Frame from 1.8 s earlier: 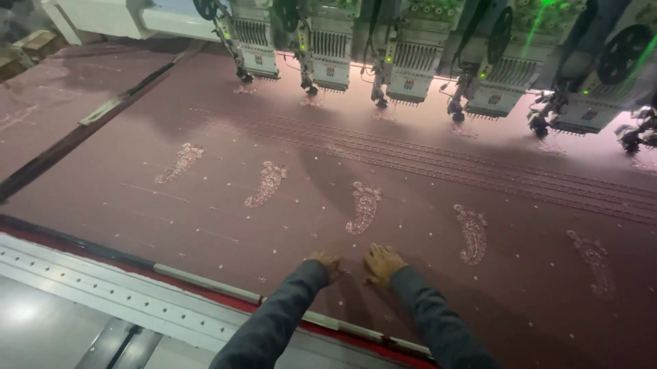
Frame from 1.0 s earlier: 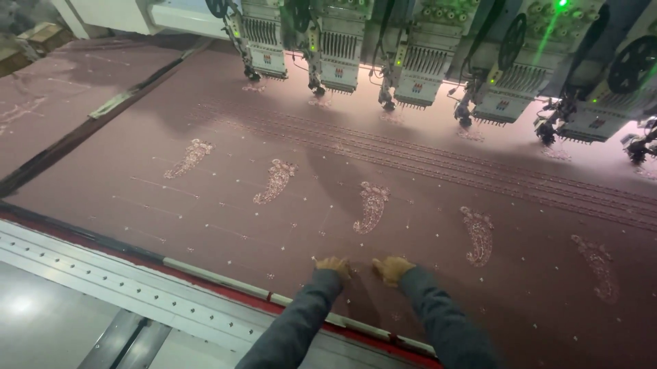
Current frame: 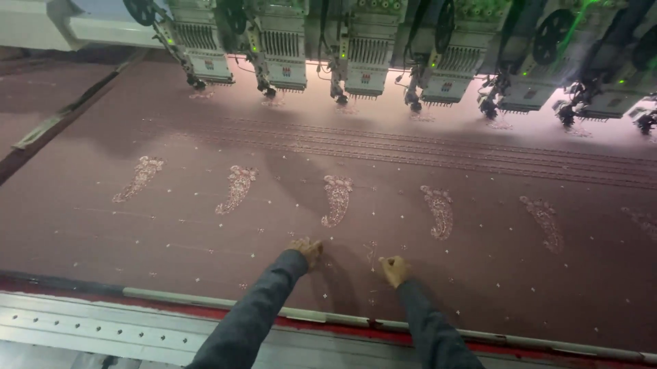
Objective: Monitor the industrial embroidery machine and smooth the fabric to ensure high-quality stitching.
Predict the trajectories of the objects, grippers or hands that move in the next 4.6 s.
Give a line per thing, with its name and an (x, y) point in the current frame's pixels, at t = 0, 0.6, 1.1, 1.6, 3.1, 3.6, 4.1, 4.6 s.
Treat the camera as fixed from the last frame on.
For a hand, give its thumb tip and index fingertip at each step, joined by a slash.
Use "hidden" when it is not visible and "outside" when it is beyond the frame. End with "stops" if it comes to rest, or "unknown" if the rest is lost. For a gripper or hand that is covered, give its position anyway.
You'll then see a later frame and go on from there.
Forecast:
bunch of loose pink threads: (372, 254) (375, 247) (382, 246) (371, 247) (377, 257) (375, 244) (369, 251) (369, 233)
left hand: (316, 263)/(319, 249) (314, 260)/(325, 247) (324, 256)/(321, 258) (317, 255)/(317, 258) (329, 259)/(330, 260) (335, 246)/(343, 245) (345, 244)/(343, 230) (350, 240)/(350, 232)
right hand: (380, 259)/(383, 264) (374, 252)/(379, 257) (381, 247)/(380, 254) (373, 245)/(371, 245) (381, 255)/(373, 253) (375, 248)/(371, 246) (367, 256)/(369, 250) (365, 246)/(365, 234)

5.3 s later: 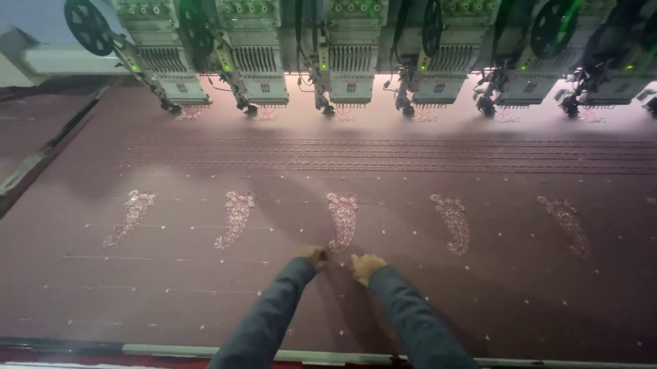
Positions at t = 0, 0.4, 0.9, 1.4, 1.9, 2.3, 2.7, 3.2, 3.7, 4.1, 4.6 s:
bunch of loose pink threads: (352, 261) (352, 264) (348, 265) (343, 273) (350, 274) (355, 284) (379, 272) (382, 253) (362, 249) (361, 247) (346, 234)
left hand: (327, 259)/(327, 256) (337, 267)/(334, 262) (334, 269)/(335, 265) (341, 263)/(332, 261) (346, 267)/(340, 268) (354, 286)/(351, 283) (363, 273)/(360, 262) (359, 263)/(364, 246) (347, 240)/(350, 228) (341, 247)/(342, 233) (342, 244)/(347, 240)
right hand: (351, 272)/(355, 264) (355, 268)/(360, 264) (353, 271)/(353, 267) (339, 265)/(346, 275) (345, 276)/(345, 277) (348, 286)/(346, 289) (382, 277)/(385, 268) (377, 264)/(384, 251) (363, 262)/(363, 247) (360, 253)/(359, 250) (353, 241)/(346, 233)

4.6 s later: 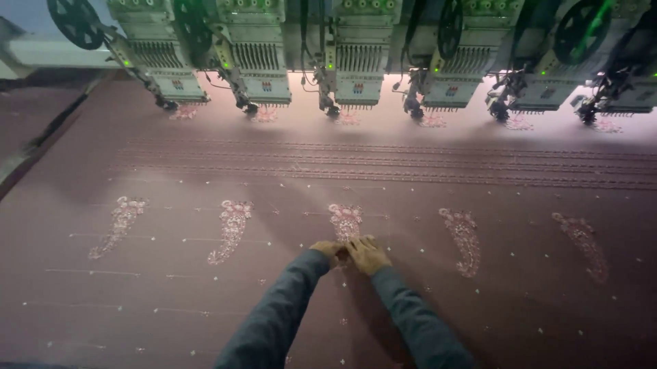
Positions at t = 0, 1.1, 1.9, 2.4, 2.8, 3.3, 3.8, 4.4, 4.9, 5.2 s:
bunch of loose pink threads: (346, 246) (378, 293) (373, 268) (377, 266) (373, 285) (333, 276) (317, 264) (310, 259) (327, 265) (371, 268)
left hand: (341, 258)/(347, 253) (370, 288)/(380, 292) (369, 262)/(369, 267) (380, 254)/(385, 253) (378, 284)/(375, 281) (300, 249)/(305, 246) (314, 258)/(308, 261) (309, 270)/(308, 266) (327, 276)/(325, 273) (371, 276)/(369, 276)
right hand: (353, 253)/(346, 244) (384, 292)/(377, 294) (378, 273)/(382, 273) (375, 276)/(370, 268) (374, 291)/(373, 291) (339, 281)/(338, 287) (321, 258)/(321, 258) (312, 246)/(304, 247) (326, 254)/(321, 251) (372, 258)/(366, 256)

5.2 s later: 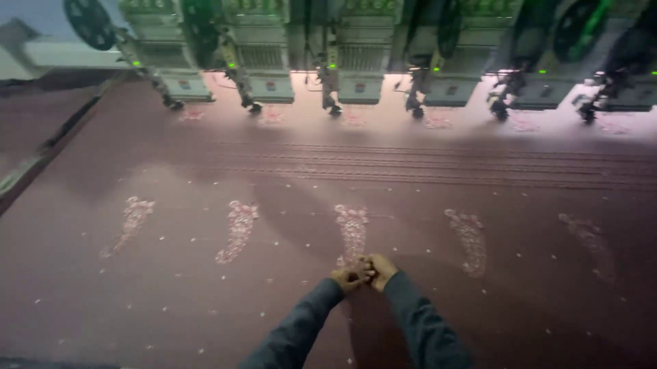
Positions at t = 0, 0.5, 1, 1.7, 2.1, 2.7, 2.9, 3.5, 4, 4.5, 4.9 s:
bunch of loose pink threads: (364, 271) (406, 263) (405, 238) (401, 233) (388, 244) (385, 226) (377, 225) (379, 228) (371, 252) (401, 241) (404, 227)
left hand: (365, 279)/(362, 279) (393, 245)/(393, 247) (404, 230)/(400, 230) (400, 232)/(397, 231) (385, 229)/(380, 230) (372, 237)/(362, 220) (374, 238)/(370, 224) (374, 238)/(369, 232) (371, 243)/(360, 244) (381, 247)/(381, 237) (384, 227)/(397, 210)
right hand: (365, 261)/(360, 259) (413, 248)/(413, 248) (402, 238)/(405, 242) (402, 235)/(401, 245) (390, 244)/(388, 250) (385, 241)/(389, 224) (387, 241)/(378, 222) (386, 236)/(375, 228) (365, 253)/(364, 249) (397, 248)/(401, 241) (408, 234)/(413, 221)

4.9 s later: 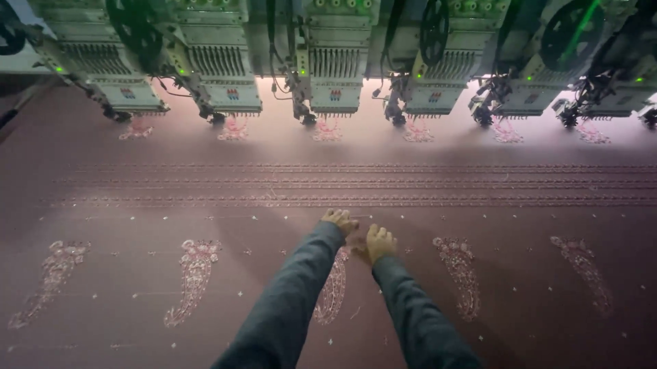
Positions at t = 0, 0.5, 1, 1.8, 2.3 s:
bunch of loose pink threads: (365, 239) (357, 231) (352, 237) (360, 256) (357, 221)
left hand: (343, 242)/(357, 222) (352, 231)/(355, 227) (349, 240)/(351, 237) (354, 261)/(356, 259) (343, 241)/(338, 217)
right hand: (369, 246)/(374, 232) (358, 240)/(356, 229) (354, 240)/(347, 240) (362, 265)/(361, 263) (357, 237)/(368, 223)

